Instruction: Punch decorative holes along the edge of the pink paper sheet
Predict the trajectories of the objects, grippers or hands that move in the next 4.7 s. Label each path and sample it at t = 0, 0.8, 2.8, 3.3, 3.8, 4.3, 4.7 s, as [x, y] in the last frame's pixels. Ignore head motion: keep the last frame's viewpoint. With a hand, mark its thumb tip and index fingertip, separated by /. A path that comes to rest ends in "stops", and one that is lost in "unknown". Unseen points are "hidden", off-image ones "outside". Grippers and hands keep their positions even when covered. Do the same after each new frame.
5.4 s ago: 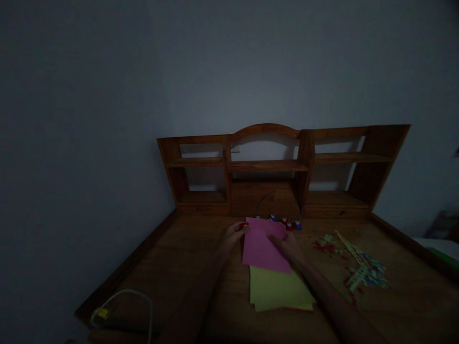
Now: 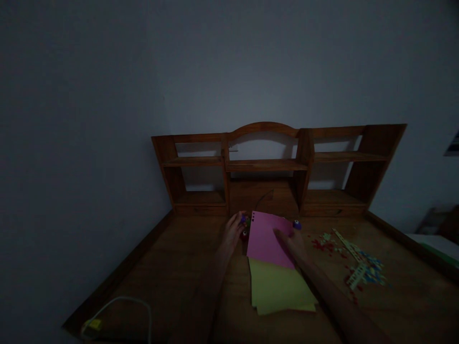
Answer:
left hand: [240, 215]/[245, 213] [249, 222]/[247, 215] [239, 212]/[249, 214] [246, 218]/[248, 215] stops

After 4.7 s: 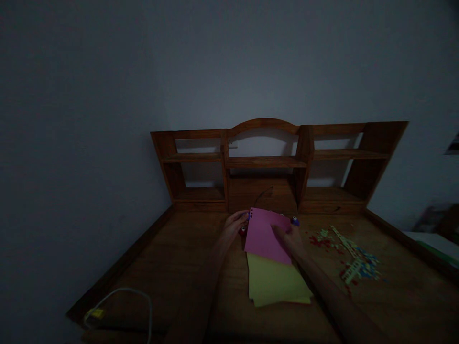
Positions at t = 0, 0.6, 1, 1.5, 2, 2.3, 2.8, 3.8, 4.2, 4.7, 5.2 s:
left hand: [247, 215]/[250, 212] [250, 220]/[252, 217] [250, 220]/[251, 217] [250, 220]/[251, 217] [250, 222]/[249, 217] [249, 220]/[249, 217] [246, 216]/[246, 213] [248, 221]/[248, 215] stops

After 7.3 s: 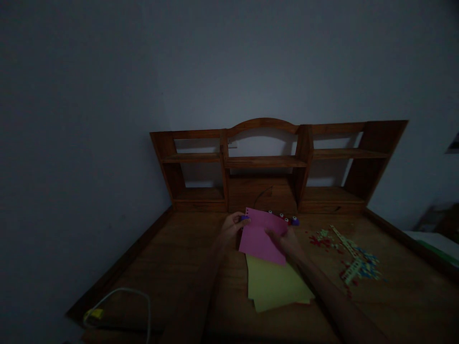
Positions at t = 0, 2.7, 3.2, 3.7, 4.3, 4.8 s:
pink paper sheet: [263, 235] [283, 217] [284, 217] [272, 226] [267, 232] [267, 232]
right hand: [269, 229]/[270, 230] [289, 217]/[290, 213] [289, 217]/[287, 214] [281, 220]/[282, 216] [272, 223]/[270, 222] [274, 224]/[272, 224]

